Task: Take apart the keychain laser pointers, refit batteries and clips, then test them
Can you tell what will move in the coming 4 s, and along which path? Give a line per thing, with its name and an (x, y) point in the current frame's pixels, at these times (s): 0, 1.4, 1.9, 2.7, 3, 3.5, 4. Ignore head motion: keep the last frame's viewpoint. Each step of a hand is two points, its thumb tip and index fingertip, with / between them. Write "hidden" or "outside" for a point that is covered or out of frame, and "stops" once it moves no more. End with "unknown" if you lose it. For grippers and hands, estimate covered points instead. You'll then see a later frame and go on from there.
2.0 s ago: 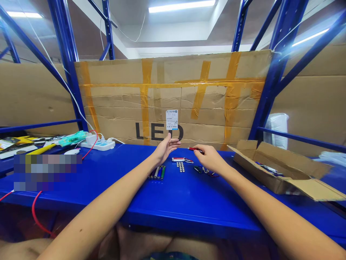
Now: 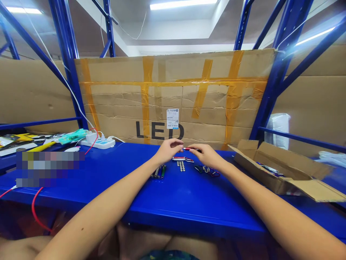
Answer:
red keychain laser pointer: (188, 149) (181, 156) stops
left hand: (184, 146)/(185, 144) (175, 155)/(178, 155) (177, 156)/(181, 155) (174, 154)/(176, 153) (173, 154)/(175, 153) (170, 156)/(172, 155) (166, 165)/(166, 165)
right hand: (190, 150)/(185, 150) (194, 157)/(187, 158) (190, 155)/(188, 159) (191, 157)/(187, 158) (190, 157)/(186, 158) (191, 153)/(188, 156) (170, 173)/(163, 175)

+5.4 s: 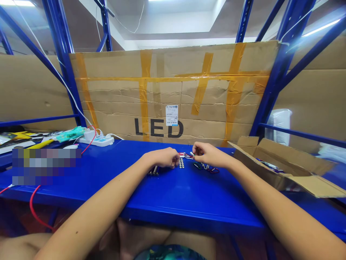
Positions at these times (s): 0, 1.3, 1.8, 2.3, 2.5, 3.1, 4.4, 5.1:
silver button cell battery: (180, 168) (180, 168) (180, 168) (180, 167) (180, 166) (180, 165) (184, 152) hidden
right hand: (196, 158)/(195, 155) (195, 155)/(194, 151) (194, 156)/(193, 151) (196, 155)/(194, 153) (195, 158)/(192, 157) stops

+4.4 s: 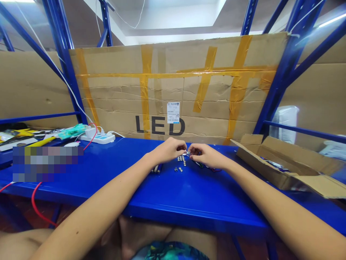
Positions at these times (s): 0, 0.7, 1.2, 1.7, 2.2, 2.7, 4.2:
small silver end cap: (176, 169) (176, 169) (176, 169) (176, 169) (176, 169) (176, 169) (182, 147)
silver button cell battery: (180, 168) (180, 168) (181, 167) (189, 153) hidden hidden hidden
silver button cell battery: (182, 171) (182, 171) (182, 171) (182, 171) (183, 171) (188, 155) hidden
left hand: (184, 151)/(187, 152) (181, 165)/(181, 167) (177, 169)/(179, 169) (187, 154)/(190, 154) (180, 170)/(184, 171) (184, 158)/(186, 157) (182, 150)/(180, 153)

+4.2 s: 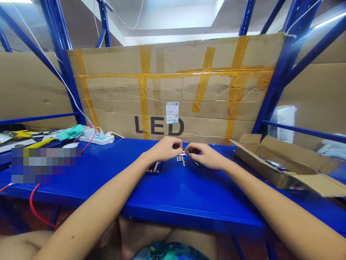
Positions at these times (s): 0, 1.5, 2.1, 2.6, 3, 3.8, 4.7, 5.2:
green laser pointer body: (189, 152) (193, 150) (197, 157) (197, 153) (196, 149) (194, 153) (201, 162) (199, 152)
small silver end cap: (181, 147) (186, 149) (187, 148) (188, 147) (189, 147) (190, 151) hidden hidden
left hand: (181, 150)/(179, 154) (186, 151)/(186, 154) (188, 156)/(188, 158) (189, 149)/(193, 148) (188, 147)/(188, 152) (189, 152)/(191, 155) (194, 164)/(193, 166) (192, 152)/(192, 154)
right hand: (190, 155)/(186, 154) (190, 151)/(189, 154) (193, 156)/(196, 160) (191, 152)/(196, 155) (192, 151)/(191, 147) (189, 151)/(196, 155) (199, 163)/(200, 166) (194, 150)/(196, 149)

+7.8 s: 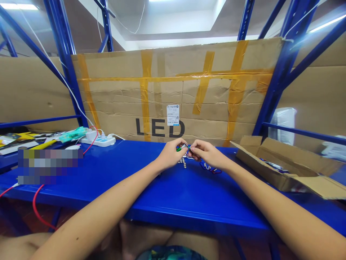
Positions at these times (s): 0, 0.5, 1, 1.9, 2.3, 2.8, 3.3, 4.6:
green laser pointer body: (180, 148) (180, 149) (186, 150) (185, 146) (184, 147) (186, 148) (186, 147) (194, 145)
small carabiner keychain clip: (189, 147) (191, 148) (191, 148) (194, 148) (194, 149) hidden hidden (203, 149)
left hand: (187, 148)/(188, 148) (187, 149)/(187, 150) (189, 154)/(190, 144) (182, 148)/(184, 147) (184, 150)/(183, 145) (169, 127)/(178, 137) (161, 125)/(180, 134) (166, 128)/(179, 135)
right hand: (190, 148)/(192, 151) (191, 148)/(196, 150) (192, 151)/(192, 154) (198, 147)/(193, 149) (192, 152)/(187, 148) (191, 150)/(187, 152) (190, 149)/(188, 151) (194, 146)/(193, 150)

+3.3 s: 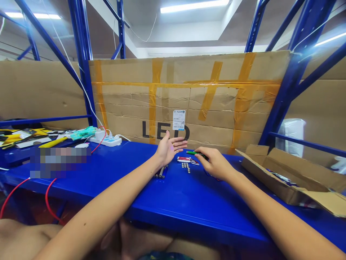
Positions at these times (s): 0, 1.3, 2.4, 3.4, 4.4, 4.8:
green laser pointer body: (191, 152) (199, 150) stops
left hand: (168, 129)/(186, 139) (172, 132)/(185, 140) (173, 132)/(185, 140) (173, 132)/(186, 141) (173, 132)/(186, 141) (176, 134)/(186, 143)
right hand: (196, 154)/(193, 156) (200, 152)/(198, 155) (199, 152)/(197, 156) (200, 151)/(196, 151) stops

